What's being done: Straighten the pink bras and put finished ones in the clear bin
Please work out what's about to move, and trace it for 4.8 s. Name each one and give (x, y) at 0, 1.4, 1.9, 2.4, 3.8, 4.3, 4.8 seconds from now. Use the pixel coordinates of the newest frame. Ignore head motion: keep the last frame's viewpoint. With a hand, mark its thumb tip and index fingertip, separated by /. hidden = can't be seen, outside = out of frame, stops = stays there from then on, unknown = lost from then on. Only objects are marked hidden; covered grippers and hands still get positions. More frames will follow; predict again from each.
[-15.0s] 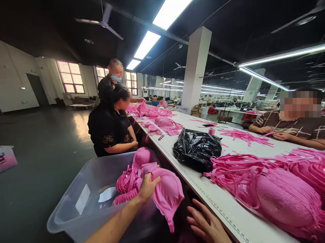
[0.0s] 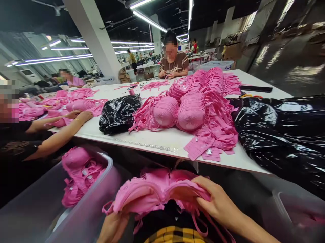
pink lace bra: (161, 194) (162, 234) (158, 227) stops
pink oval fabric pad: hidden hidden hidden hidden (285, 188) (159, 176) (147, 184)
left hand: (129, 199)/(126, 191) (100, 227)/(97, 223) unknown

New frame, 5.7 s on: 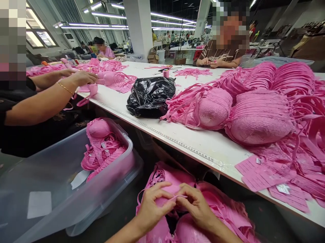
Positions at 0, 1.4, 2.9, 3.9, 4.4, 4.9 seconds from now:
pink oval fabric pad: (174, 196) (169, 201) (163, 198) (162, 180) (165, 179) (166, 181)
left hand: (175, 203)/(175, 200) (164, 209)/(171, 206) (163, 198)/(164, 200) (157, 178)/(158, 183) (159, 180)/(161, 184) unknown
right hand: (176, 197)/(176, 203) (169, 201)/(168, 202) (167, 194)/(166, 198) (168, 180)/(168, 185) (169, 179)/(169, 184) (167, 178)/(169, 183)

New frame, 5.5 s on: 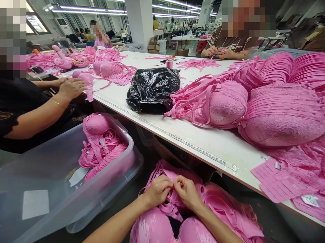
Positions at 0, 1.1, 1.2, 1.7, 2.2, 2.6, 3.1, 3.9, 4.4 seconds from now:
pink oval fabric pad: (173, 185) (174, 184) (175, 185) (175, 186) (177, 186) (177, 184) (178, 187) (181, 187) (178, 190)
left hand: (172, 186)/(175, 189) (173, 184)/(174, 183) (174, 184)/(174, 184) (175, 183)/(175, 182) (175, 187)/(178, 187) (176, 186)/(176, 188) (175, 187)/(180, 193) (179, 188)/(181, 191) (176, 188)/(180, 190)
right hand: (175, 181)/(176, 187) (179, 182)/(180, 189) (179, 184)/(180, 189) (180, 187)/(178, 191) (182, 185)/(178, 186) (181, 183)/(178, 186) (182, 185)/(180, 183) (184, 186)/(183, 191) (183, 190)/(182, 192)

